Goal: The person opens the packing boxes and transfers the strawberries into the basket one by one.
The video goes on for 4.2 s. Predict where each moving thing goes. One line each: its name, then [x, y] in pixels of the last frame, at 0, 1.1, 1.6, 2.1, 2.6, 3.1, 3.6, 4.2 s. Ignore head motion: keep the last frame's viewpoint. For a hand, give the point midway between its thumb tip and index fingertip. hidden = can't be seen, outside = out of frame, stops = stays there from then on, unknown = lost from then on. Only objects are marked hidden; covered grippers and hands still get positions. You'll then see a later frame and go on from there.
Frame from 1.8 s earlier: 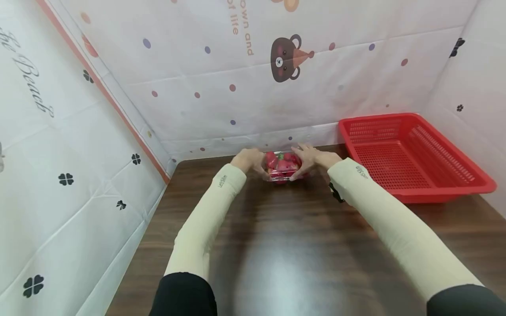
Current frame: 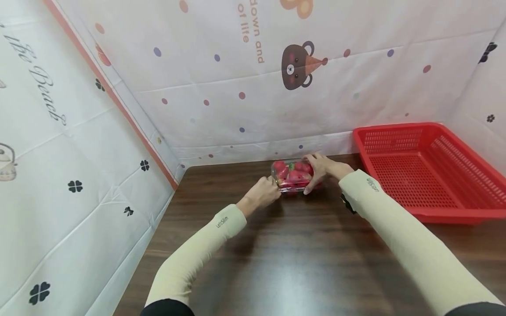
clear plastic clamshell strawberry box: [292, 176] [298, 175] stops
left hand: [276, 190] [279, 183] [280, 181] [281, 180] [281, 183] [282, 183] [276, 165] [278, 167]
right hand: [306, 174] [327, 186] [328, 181] [325, 173] [323, 141] [318, 158] [310, 166] [313, 171]

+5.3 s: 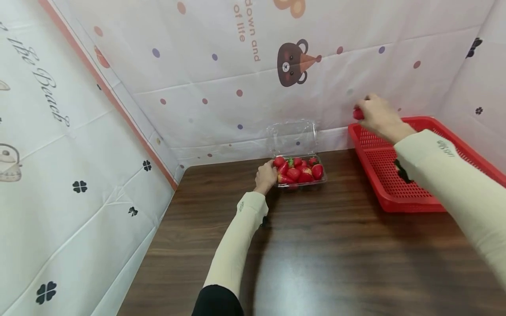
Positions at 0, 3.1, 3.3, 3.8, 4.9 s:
red strawberry: [358, 113] [371, 161] stops
right hand: [362, 116] [363, 141] unknown

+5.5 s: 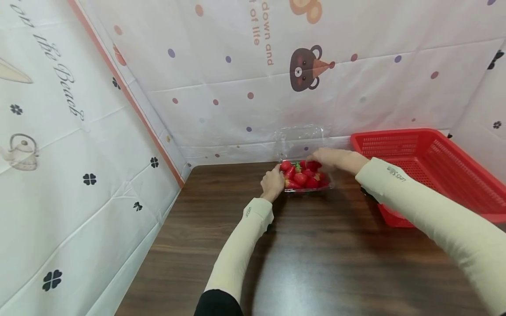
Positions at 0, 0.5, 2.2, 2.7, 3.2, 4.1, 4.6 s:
red strawberry with pale top: [314, 165] [324, 139] [388, 172] [392, 172] [392, 172] [392, 172] hidden
right hand: [315, 169] [327, 143] [388, 171] unknown

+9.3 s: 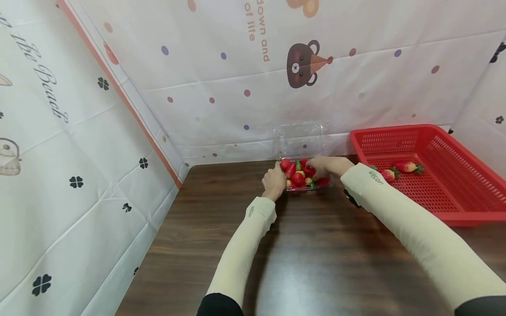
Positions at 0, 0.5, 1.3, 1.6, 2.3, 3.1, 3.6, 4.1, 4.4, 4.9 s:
red strawberry: [310, 170] [311, 168] [322, 144] [325, 135] [369, 123] [389, 141] [389, 154] [390, 168] stops
right hand: [312, 176] [312, 174] [324, 152] [329, 141] [373, 130] [395, 147] unknown

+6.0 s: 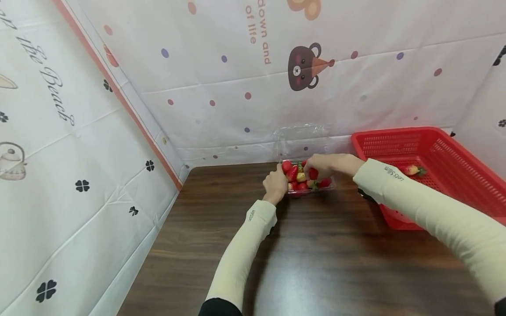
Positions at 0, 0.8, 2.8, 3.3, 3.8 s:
red strawberry: [313, 174] [355, 137] hidden hidden [406, 187]
right hand: [316, 182] [357, 145] unknown

